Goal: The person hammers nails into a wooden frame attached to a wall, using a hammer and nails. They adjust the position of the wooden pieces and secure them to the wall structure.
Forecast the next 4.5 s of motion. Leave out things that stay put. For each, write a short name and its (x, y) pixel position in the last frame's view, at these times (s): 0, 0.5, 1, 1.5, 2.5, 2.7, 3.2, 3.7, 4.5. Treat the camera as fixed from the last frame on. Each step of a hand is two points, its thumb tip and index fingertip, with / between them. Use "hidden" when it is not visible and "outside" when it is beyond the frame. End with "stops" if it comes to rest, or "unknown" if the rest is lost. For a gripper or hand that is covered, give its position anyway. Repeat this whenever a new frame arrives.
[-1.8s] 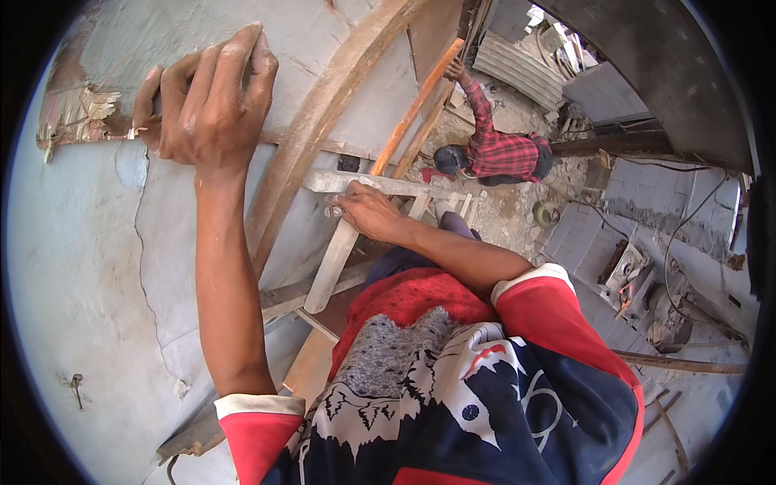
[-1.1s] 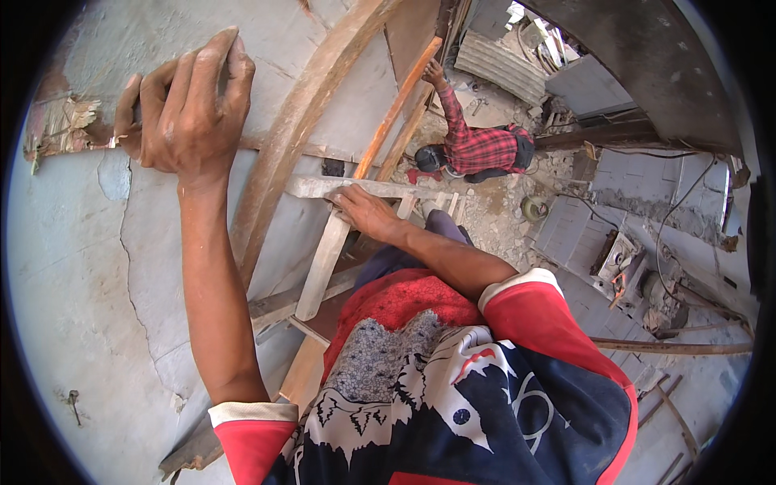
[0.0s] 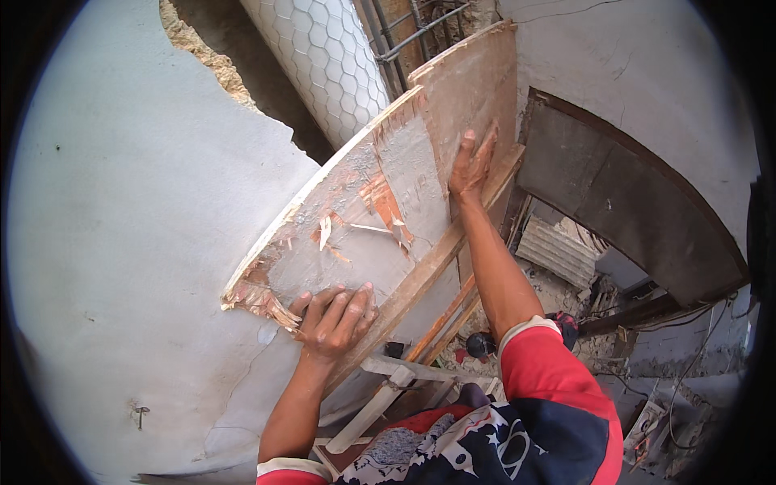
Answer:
plywood panel with wooden battens: (406, 206) (397, 199) (401, 200) (397, 200) (401, 205) (401, 222) (405, 259) (410, 266) (401, 254)
left hand: (365, 299)/(365, 287) (362, 296)/(367, 289) (365, 296)/(364, 279) (360, 296)/(363, 284) (358, 296)/(357, 287) (355, 292)/(354, 284) (353, 287)/(346, 279) (347, 282)/(342, 277) (343, 289)/(349, 286)
right hand: (468, 131)/(496, 121) (473, 129)/(496, 116) (472, 129)/(496, 117) (469, 131)/(495, 117) (467, 132)/(492, 118) (463, 127)/(496, 114) (506, 319)/(503, 303) (512, 341)/(513, 335) (527, 354)/(528, 348)

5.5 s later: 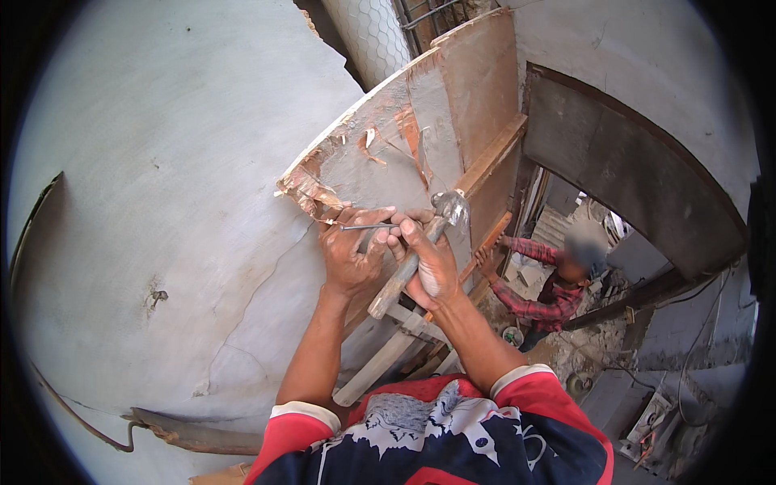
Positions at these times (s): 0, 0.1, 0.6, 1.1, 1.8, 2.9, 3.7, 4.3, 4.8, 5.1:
claw hammer with wooden handle: (427, 240) (426, 238) (418, 223) (421, 317) (428, 216) (402, 175) (395, 176) (400, 178) (397, 177) (389, 182)
long steel nail: (367, 226) (360, 228) (345, 234) (365, 176) (316, 176) (344, 186) (337, 188) stops
plywood panel with wooden battens: (424, 152) (424, 152) (439, 147) (427, 160) (439, 146) (429, 122) (429, 119) (427, 120) stops
left hand: (391, 229)/(388, 211) (384, 225)/(387, 213) (364, 214)/(363, 205) (349, 174)/(360, 162) (337, 171)/(331, 163) (357, 183)/(354, 173) (353, 177)/(351, 165) (345, 175)/(345, 166) (353, 176)/(353, 167) (352, 174)/(349, 166)
right hand: (409, 224)/(407, 215) (407, 221)/(404, 212) (391, 218)/(397, 200) (398, 324)/(395, 313) (415, 233)/(404, 220) (413, 137)/(390, 184) (409, 140)/(382, 185) (413, 146)/(385, 185) (406, 146)/(382, 184) (382, 174)/(371, 198)

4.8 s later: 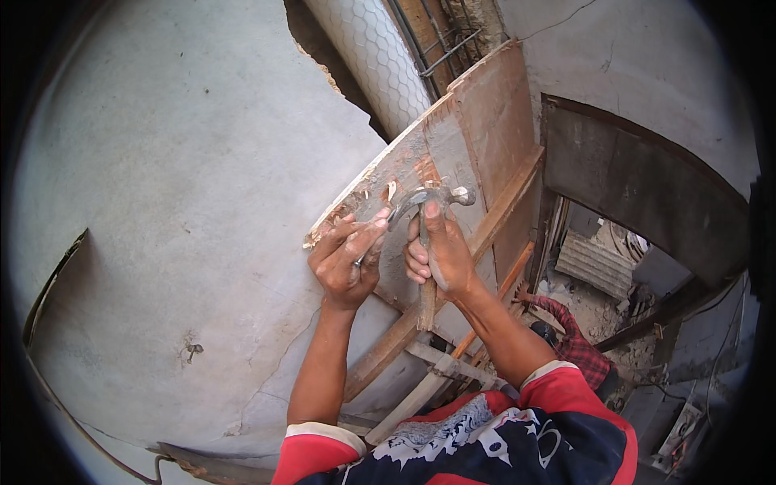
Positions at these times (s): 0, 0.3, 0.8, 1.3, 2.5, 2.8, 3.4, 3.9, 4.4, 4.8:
claw hammer with wooden handle: (427, 230) (419, 236) (433, 227) (430, 229) (431, 227) (426, 228) (441, 226) (439, 223) (433, 219) (442, 223)
right hand: (434, 200)/(412, 237) (412, 229)/(402, 251) (444, 191)/(422, 235) (435, 194)/(419, 239) (438, 197)/(418, 242) (428, 204)/(411, 244) (441, 193)/(431, 242) (437, 189)/(429, 238) (426, 203)/(416, 234) (430, 213)/(422, 235)

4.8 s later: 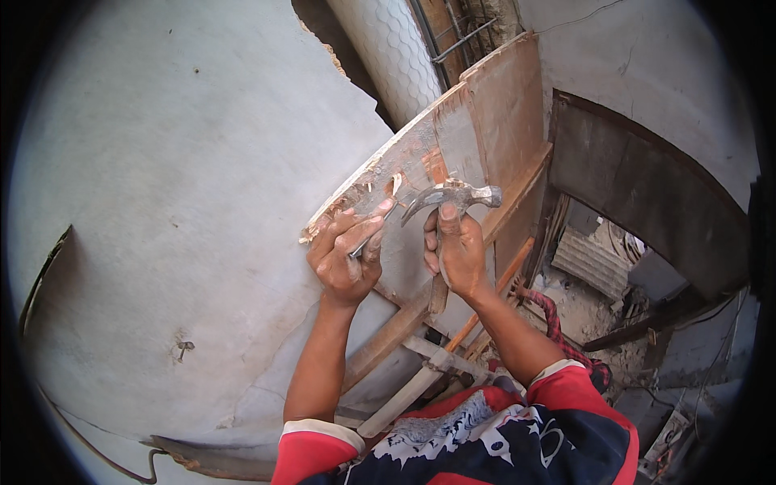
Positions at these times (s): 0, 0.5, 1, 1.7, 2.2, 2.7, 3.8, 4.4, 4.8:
claw hammer with wooden handle: (446, 221) (465, 341) (486, 297) (568, 277) (567, 289) (470, 242) (528, 225) (490, 173) (457, 243)
long steel nail: (364, 242) (374, 243) (387, 215) (394, 203) (396, 197) (395, 197) (379, 200) stops
plywood panel with wooden battens: (457, 164) (458, 174) (456, 180) (455, 186) (459, 189) (458, 172) (471, 182) (459, 180) (469, 182)
left hand: (378, 227)/(371, 223) (381, 218)/(382, 207) (384, 213)/(386, 196) (379, 204)/(385, 188) (382, 201)/(386, 186) (382, 200)/(383, 186) (356, 223)/(349, 188) (355, 227)/(335, 195) (353, 232)/(325, 200)
right hand: (435, 210)/(424, 232) (453, 343)/(448, 350) (462, 329)/(459, 305) (508, 321)/(509, 265) (503, 316)/(494, 277) (470, 280)/(468, 260) (507, 240)/(501, 236) (485, 196)/(473, 197) (474, 294)/(464, 268)

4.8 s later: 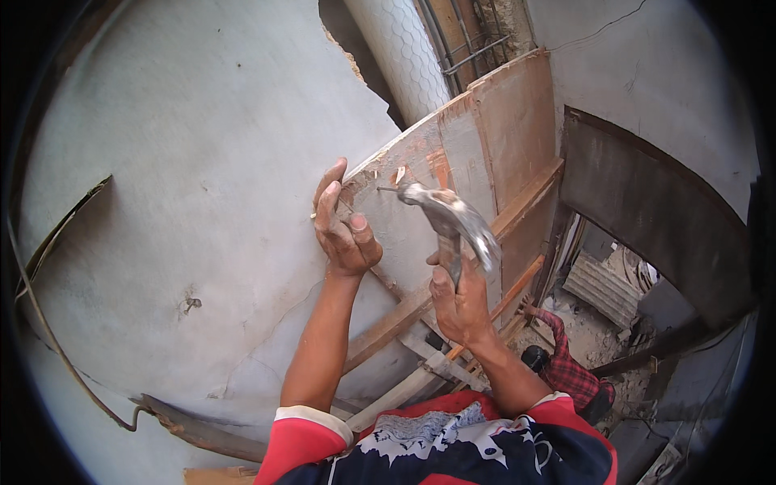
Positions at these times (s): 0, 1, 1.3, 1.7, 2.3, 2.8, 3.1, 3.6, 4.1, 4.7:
claw hammer with wooden handle: (449, 233) (520, 222) (454, 233) (430, 248) (641, 222) (690, 327) (570, 203) (639, 251) (622, 292) (419, 237)
plywood panel with wooden battens: (461, 176) (451, 192) (459, 176) (457, 187) (455, 189) stops
left hand: (355, 213)/(332, 182) (362, 247)/(324, 187) (363, 247)/(325, 182) (363, 256)/(323, 189) (361, 251)/(319, 184) (365, 251)/(321, 182) (362, 251)/(316, 185) (363, 251)/(319, 183) (369, 247)/(323, 177) (371, 245)/(324, 178)
right hand: (459, 279)/(455, 258) (482, 282)/(469, 273) (452, 265)/(454, 262) (444, 272)/(447, 270) (558, 265)/(517, 259) (582, 287)/(536, 274) (533, 264)/(509, 244) (561, 266)/(519, 254) (519, 282)/(485, 254) (417, 259)/(423, 255)

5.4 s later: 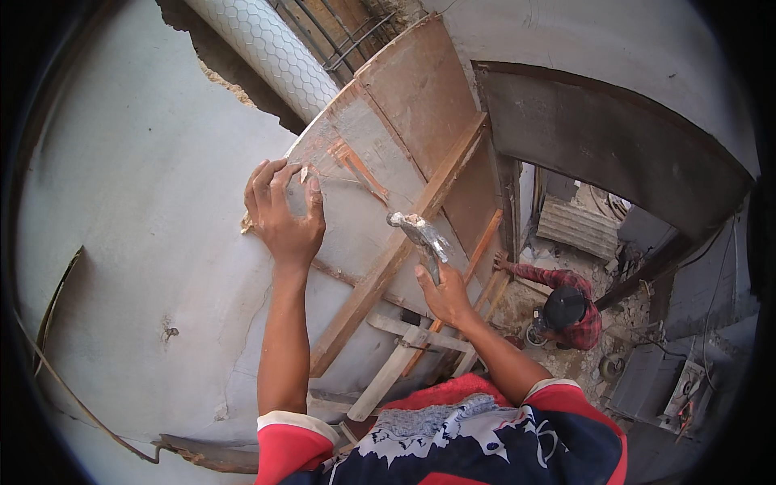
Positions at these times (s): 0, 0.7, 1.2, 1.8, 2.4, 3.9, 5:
claw hammer with wooden handle: (426, 246) (539, 302) (574, 328) (564, 385) (548, 401) (546, 394) (526, 351)
thin strip of peeled wood veneer: hidden (334, 192) (365, 208) (398, 226) hidden hidden hidden
left hand: (313, 179)/(298, 167) (393, 65)/(390, 21) unknown
right hand: (415, 267)/(422, 254) (529, 308)/(531, 304) (565, 339)/(570, 325) (552, 385)/(554, 381) (538, 400)/(541, 396) (532, 393)/(537, 392) (510, 348)/(511, 343)

